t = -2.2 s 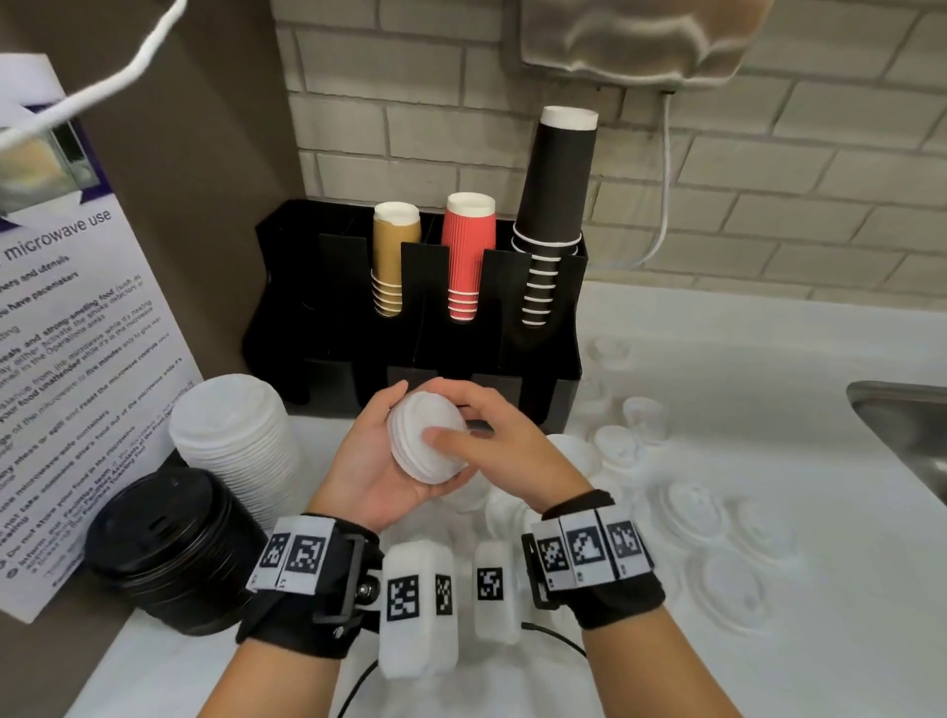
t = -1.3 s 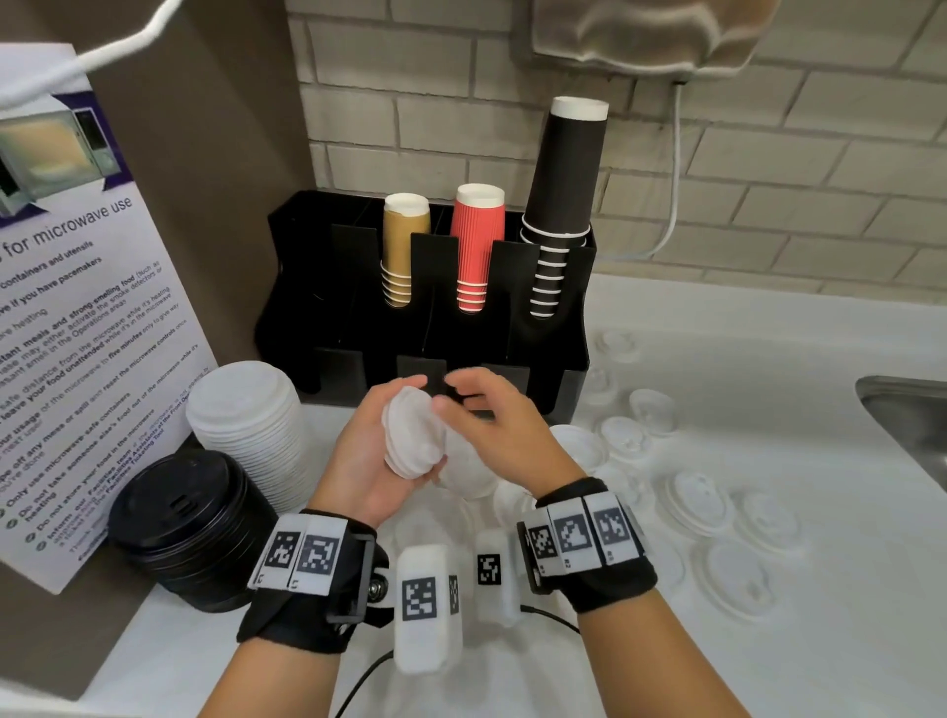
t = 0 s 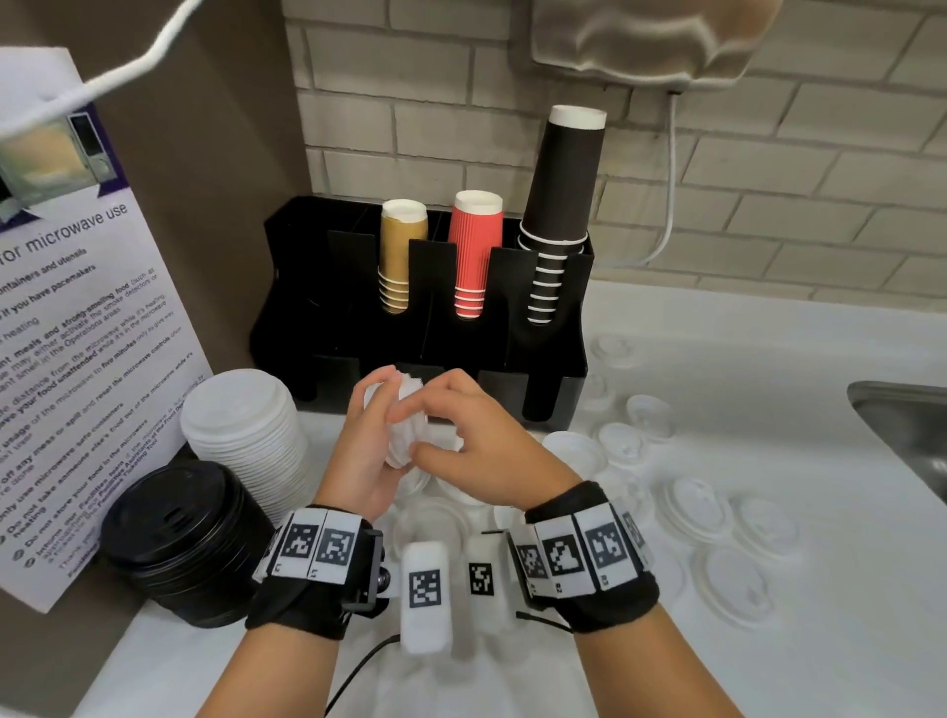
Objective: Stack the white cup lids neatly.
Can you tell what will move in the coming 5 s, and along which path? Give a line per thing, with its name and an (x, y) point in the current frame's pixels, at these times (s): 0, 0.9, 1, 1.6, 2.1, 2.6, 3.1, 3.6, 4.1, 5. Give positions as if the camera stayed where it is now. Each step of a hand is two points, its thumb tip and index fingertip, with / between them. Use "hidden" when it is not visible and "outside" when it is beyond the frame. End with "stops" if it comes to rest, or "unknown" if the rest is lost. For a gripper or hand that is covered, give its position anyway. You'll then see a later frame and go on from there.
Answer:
stack of small white lids: (400, 422) (401, 437) (390, 437) (401, 443) (417, 444) (420, 438) (395, 430) (400, 427) (421, 425) (420, 414)
white cup lid: (464, 474) (464, 474) (467, 459) (436, 448) (436, 449) (437, 440) hidden hidden hidden hidden
white cup lid: hidden hidden hidden hidden (466, 489) (466, 489) (477, 477) (454, 471) (469, 442) (441, 414)
left hand: (398, 370)/(406, 361) (398, 386)/(409, 378) (390, 390)/(399, 381) (401, 391)/(408, 371) (416, 391)/(439, 378) (413, 385)/(431, 372) (393, 382)/(396, 373) (399, 381)/(404, 371) (444, 398)/(427, 377) (428, 375)/(438, 356)
right hand: (411, 446)/(389, 407) (449, 392)/(451, 379) (476, 411)/(474, 415) (443, 422)/(445, 376) (430, 431)/(426, 389) (427, 437)/(433, 394) (481, 475)/(480, 475) (455, 484)/(471, 474) (471, 411)/(475, 400) (435, 421)/(437, 371)

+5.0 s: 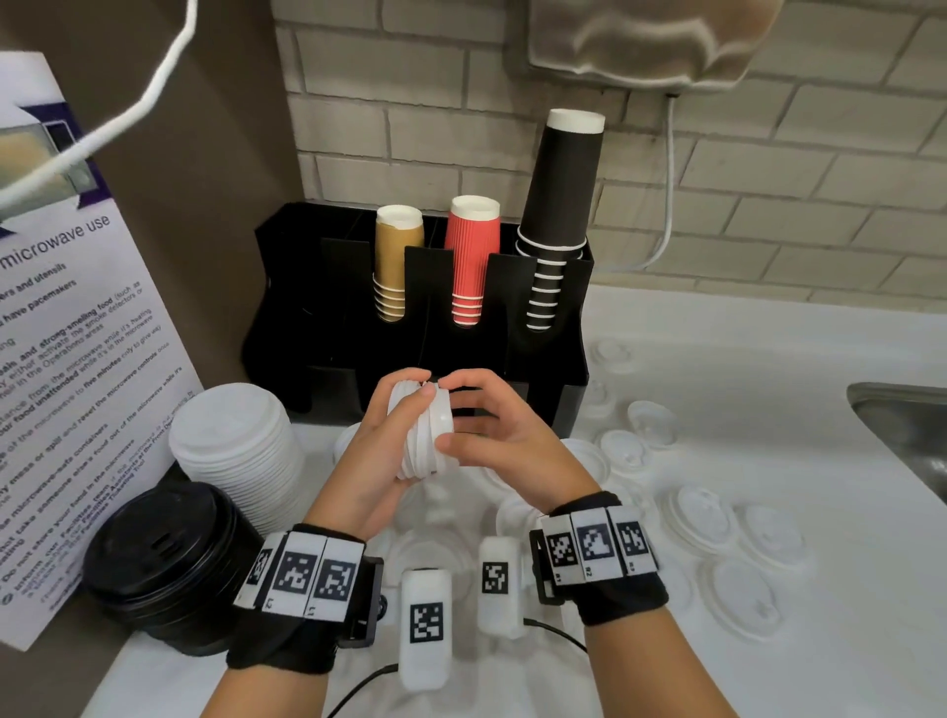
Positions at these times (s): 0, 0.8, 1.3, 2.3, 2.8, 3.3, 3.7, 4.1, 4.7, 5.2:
stack of small white lids: (420, 431) (404, 440) (410, 446) (393, 458) (418, 462) (415, 463) (378, 426) (345, 407) (353, 416) (415, 456)
white cup lid: (442, 431) (419, 438) (425, 442) hidden hidden hidden hidden hidden hidden hidden
white cup lid: (429, 557) (429, 557) (429, 557) (436, 438) (437, 453) (432, 458) hidden hidden hidden hidden
white cup lid: hidden hidden hidden hidden hidden hidden hidden hidden (415, 527) (452, 451)
left hand: (428, 391)/(437, 369) (401, 390)/(431, 390) (402, 384)/(434, 389) (403, 412)/(401, 400) (419, 414)/(429, 403) (415, 412)/(431, 402) (395, 391)/(383, 367) (352, 369)/(341, 344) (367, 380)/(359, 358) (431, 424)/(441, 401)
right hand: (436, 438)/(437, 386) (410, 454)/(417, 394) (403, 472)/(408, 400) (450, 417)/(477, 432) (411, 461)/(432, 402) (416, 476)/(431, 411) (429, 414)/(417, 413) (368, 570)/(356, 525) (409, 565)/(423, 488) (453, 464)/(451, 412)

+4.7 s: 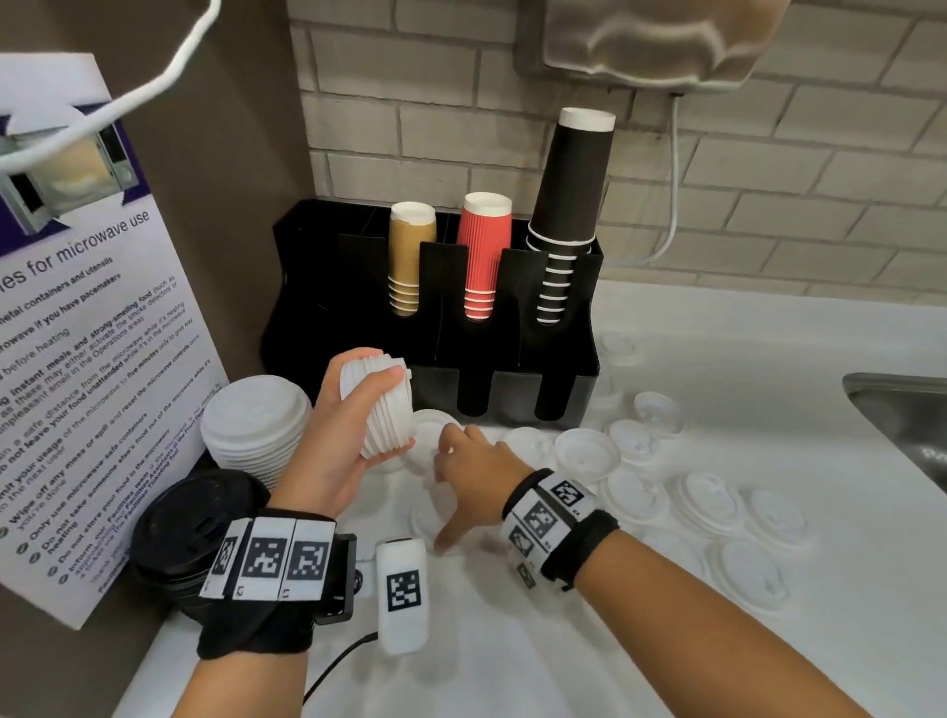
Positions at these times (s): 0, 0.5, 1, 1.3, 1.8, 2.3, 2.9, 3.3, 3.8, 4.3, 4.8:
stack of small white lids: (380, 404) (442, 442) (449, 440) (424, 422) (392, 401) (426, 414) (452, 427) (458, 430) (461, 433) (468, 429) (458, 426)
white cup lid: (435, 514) (477, 437) (475, 438) hidden hidden hidden hidden hidden hidden hidden hidden
white cup lid: (431, 437) (431, 437) (431, 437) (432, 443) (434, 450) (474, 441) (500, 420) (504, 423) (504, 426) (511, 424) hidden
left hand: (394, 369)/(386, 348) (459, 410)/(464, 390) (463, 402)/(468, 389) (437, 390)/(436, 369) (401, 363)/(393, 345) (454, 390)/(443, 368) (459, 390)/(461, 378) (466, 394)/(471, 383) (467, 397)/(472, 384) (476, 397)/(481, 379) (492, 401)/(474, 376)
right hand: (432, 550)/(441, 477) (479, 449)/(474, 400) (469, 454)/(473, 399) (476, 393)/(465, 382) (440, 479)/(434, 455) (495, 426)/(484, 434) (483, 421)/(482, 367) (481, 441)/(481, 377) (473, 445)/(477, 375) (477, 449)/(486, 379) (467, 440)/(471, 363)

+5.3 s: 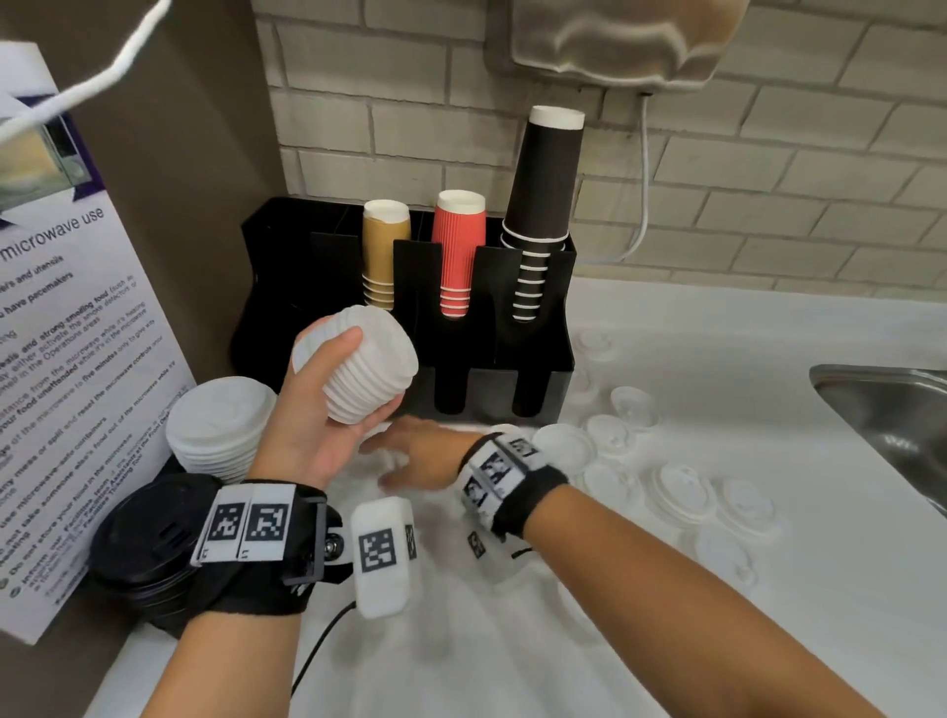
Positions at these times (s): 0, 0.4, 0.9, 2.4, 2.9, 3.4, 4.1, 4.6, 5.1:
stack of small white lids: (360, 364) (367, 371) (397, 395) (449, 489) (453, 488) (457, 483) (456, 473) stops
white cup lid: hidden hidden (468, 389) (453, 468) hidden hidden hidden hidden hidden
white cup lid: (517, 500) (517, 500) (517, 500) hidden (513, 509) (524, 427) (458, 461) hidden hidden
left hand: (357, 334)/(355, 319) (363, 344)/(363, 326) (417, 370)/(396, 347) (426, 450)/(441, 474) (456, 545)/(457, 432) (463, 527)/(455, 437) (463, 514)/(450, 434) (465, 507)/(452, 435) (462, 510)/(437, 411)
right hand: (378, 480)/(363, 449) (382, 508)/(363, 464) (467, 377)/(477, 355) (430, 502)/(447, 439) (509, 549)/(504, 467) (508, 456)/(523, 404) (458, 505)/(447, 461) (488, 456)/(506, 421) (486, 430)/(500, 401)

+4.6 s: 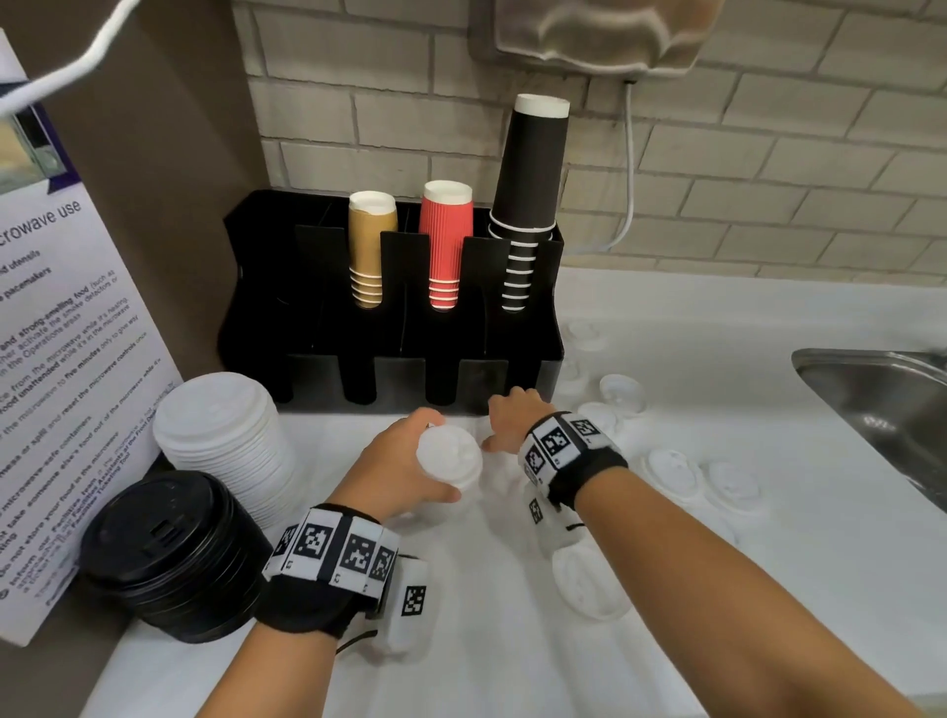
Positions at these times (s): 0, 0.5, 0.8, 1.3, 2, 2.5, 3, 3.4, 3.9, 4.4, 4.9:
white cup lid: hidden (493, 415) (456, 437) (443, 445) hidden hidden hidden hidden hidden hidden hidden
white cup lid: (536, 496) (536, 496) (536, 496) (532, 493) (528, 488) (457, 445) (441, 446) hidden hidden hidden hidden
white cup lid: (590, 579) (590, 579) (590, 579) (590, 579) (590, 579) (590, 579) (590, 579) (590, 579) (575, 568) (466, 449) (451, 448)
left hand: (458, 496)/(444, 426) (456, 499)/(428, 402) (457, 495)/(417, 397) (451, 497)/(428, 415) (459, 487)/(439, 424) (461, 492)/(438, 428) (455, 494)/(434, 432) (467, 476)/(449, 403) (467, 488)/(453, 420) (464, 487)/(444, 418) (470, 481)/(445, 404)
right hand: (480, 445)/(497, 411) (477, 420)/(491, 391) (449, 437)/(448, 400) (431, 473)/(430, 414) (525, 510)/(510, 460) (448, 450)/(442, 418) (430, 473)/(425, 415) (542, 530)/(556, 486) (556, 603)/(548, 526) (448, 448)/(498, 436) (450, 475)/(453, 437)

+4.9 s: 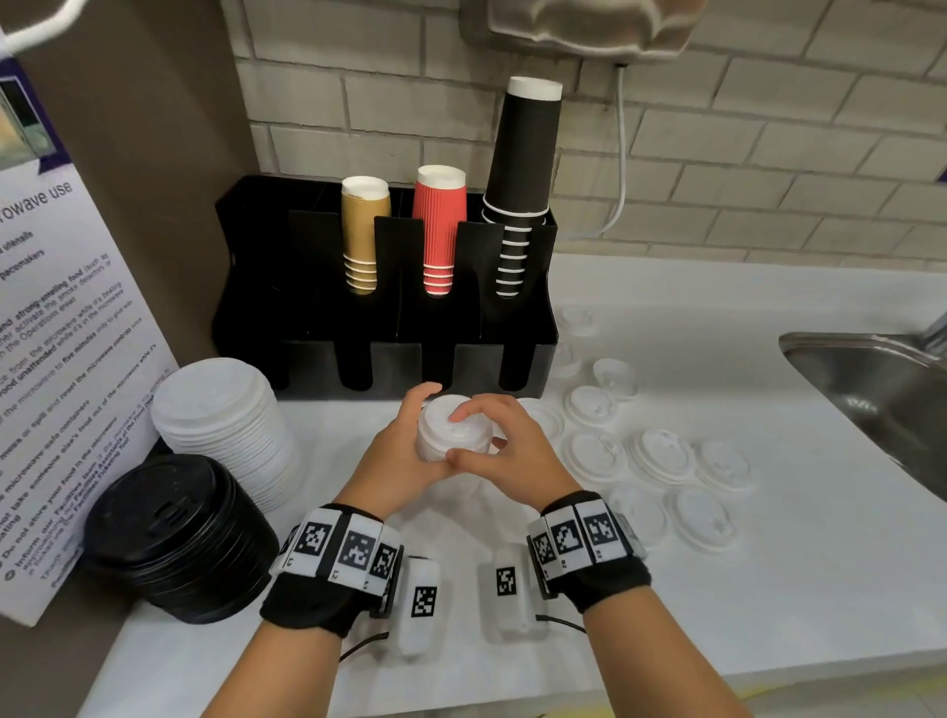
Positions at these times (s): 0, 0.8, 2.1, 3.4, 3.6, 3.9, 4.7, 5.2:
stack of small white lids: (453, 437) (454, 443) (458, 438) (482, 433) stops
white cup lid: (542, 419) (520, 423) (465, 423) hidden hidden hidden hidden hidden
white cup lid: (595, 454) (595, 454) (595, 454) (540, 459) (542, 390) (496, 390) (488, 404) hidden
left hand: (468, 461)/(443, 387) (462, 462)/(433, 433) (469, 466)/(464, 395) (471, 414)/(454, 368) (479, 429)/(454, 366) (485, 440)/(455, 377) (496, 446)/(472, 384) (486, 442)/(484, 387)
right hand: (449, 456)/(451, 419) (502, 431)/(525, 399) (453, 460)/(445, 434) (528, 491)/(533, 434) (521, 417)/(543, 371) (480, 414)/(497, 366) (478, 431)/(476, 396) (533, 452)/(560, 423)

